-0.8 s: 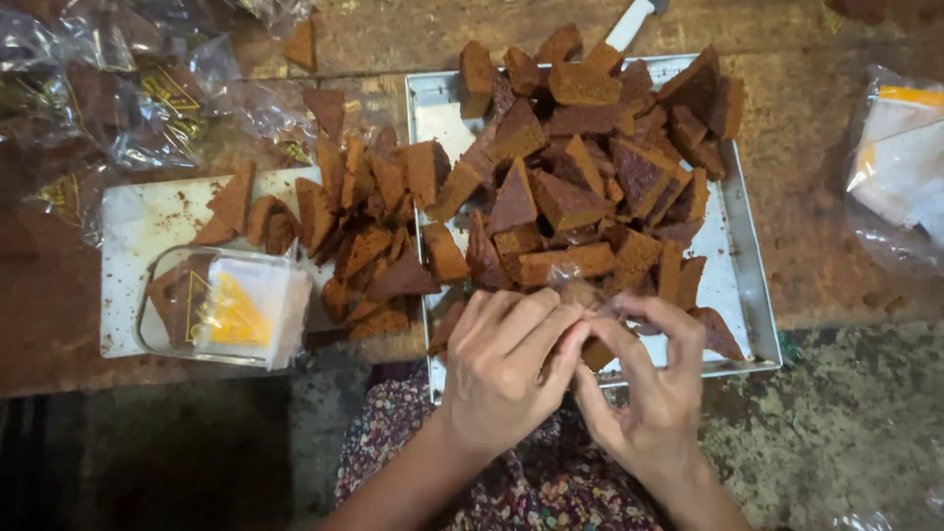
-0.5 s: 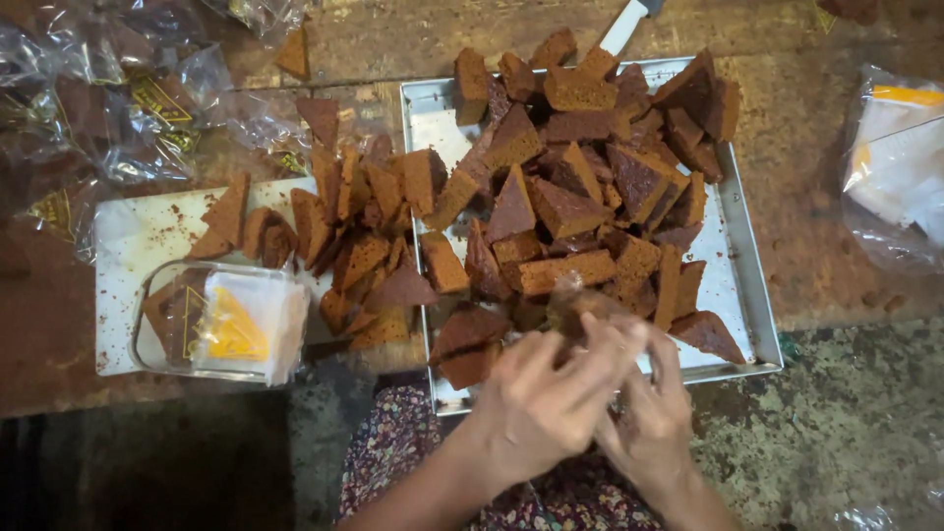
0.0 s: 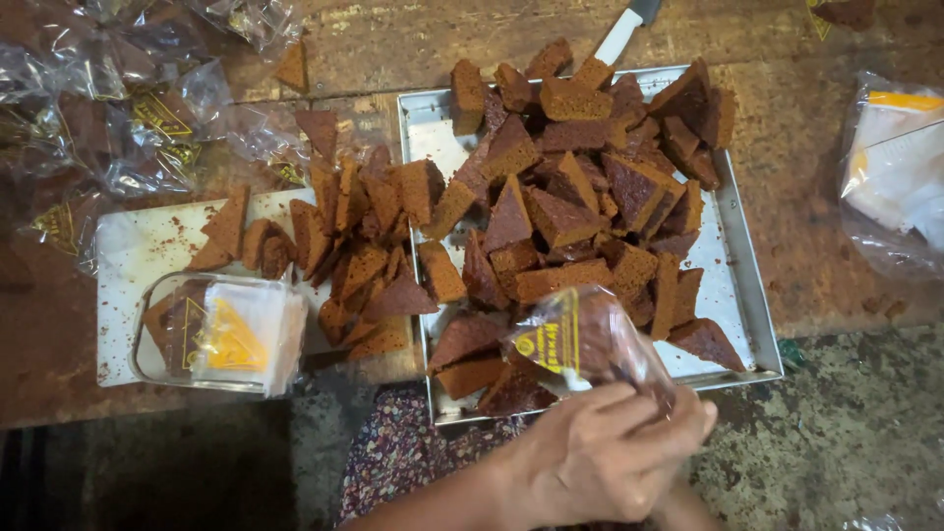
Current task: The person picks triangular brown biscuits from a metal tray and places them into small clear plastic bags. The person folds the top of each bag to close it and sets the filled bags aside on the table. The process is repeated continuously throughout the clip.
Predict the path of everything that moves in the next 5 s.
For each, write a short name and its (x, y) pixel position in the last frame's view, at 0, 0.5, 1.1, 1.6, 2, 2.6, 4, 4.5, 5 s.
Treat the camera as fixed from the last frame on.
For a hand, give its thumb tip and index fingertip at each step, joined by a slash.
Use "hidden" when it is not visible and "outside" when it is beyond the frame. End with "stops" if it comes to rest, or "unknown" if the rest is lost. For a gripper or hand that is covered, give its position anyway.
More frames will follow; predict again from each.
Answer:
clear plastic bag with yellow label: (578, 336) (575, 387) hidden hidden hidden hidden hidden hidden hidden
clear plastic bag with yellow label: hidden hidden hidden (235, 321) (243, 323) (176, 324) (357, 221) (516, 236) (592, 273)
triangular brown biscuit: (596, 339) (567, 390) hidden hidden hidden hidden hidden hidden hidden
triangular brown biscuit: (400, 295) (400, 295) (400, 295) (410, 270) (652, 276) (714, 265) stops
triangular brown biscuit: hidden hidden hidden hidden hidden hidden (748, 214) (608, 302) (615, 297)
left hand: (683, 423)/(696, 413) (265, 312)/(256, 281) (263, 352)/(253, 313) (260, 350)/(256, 334) (235, 366)/(251, 300) (149, 320)/(157, 289) (406, 280)/(400, 219) (548, 308)/(585, 257) (631, 381)/(680, 337)
right hand: (555, 401)/(546, 356) (613, 377)/(558, 346) (487, 337)/(446, 323) (441, 275)/(419, 257) (701, 296)/(683, 270) (624, 327)/(651, 289) (760, 234)/(769, 188) (582, 319)/(607, 291) (572, 318)/(569, 295)

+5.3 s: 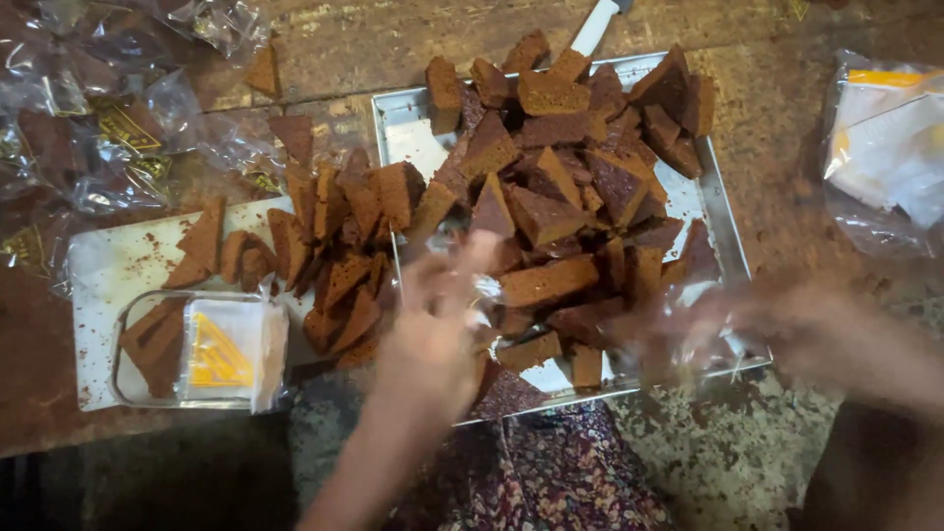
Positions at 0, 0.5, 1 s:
left hand: (446, 346)/(497, 234) (388, 298)/(375, 270) (402, 350)/(399, 332)
right hand: (728, 344)/(683, 320) (625, 222)/(655, 182) (663, 217)/(713, 163)

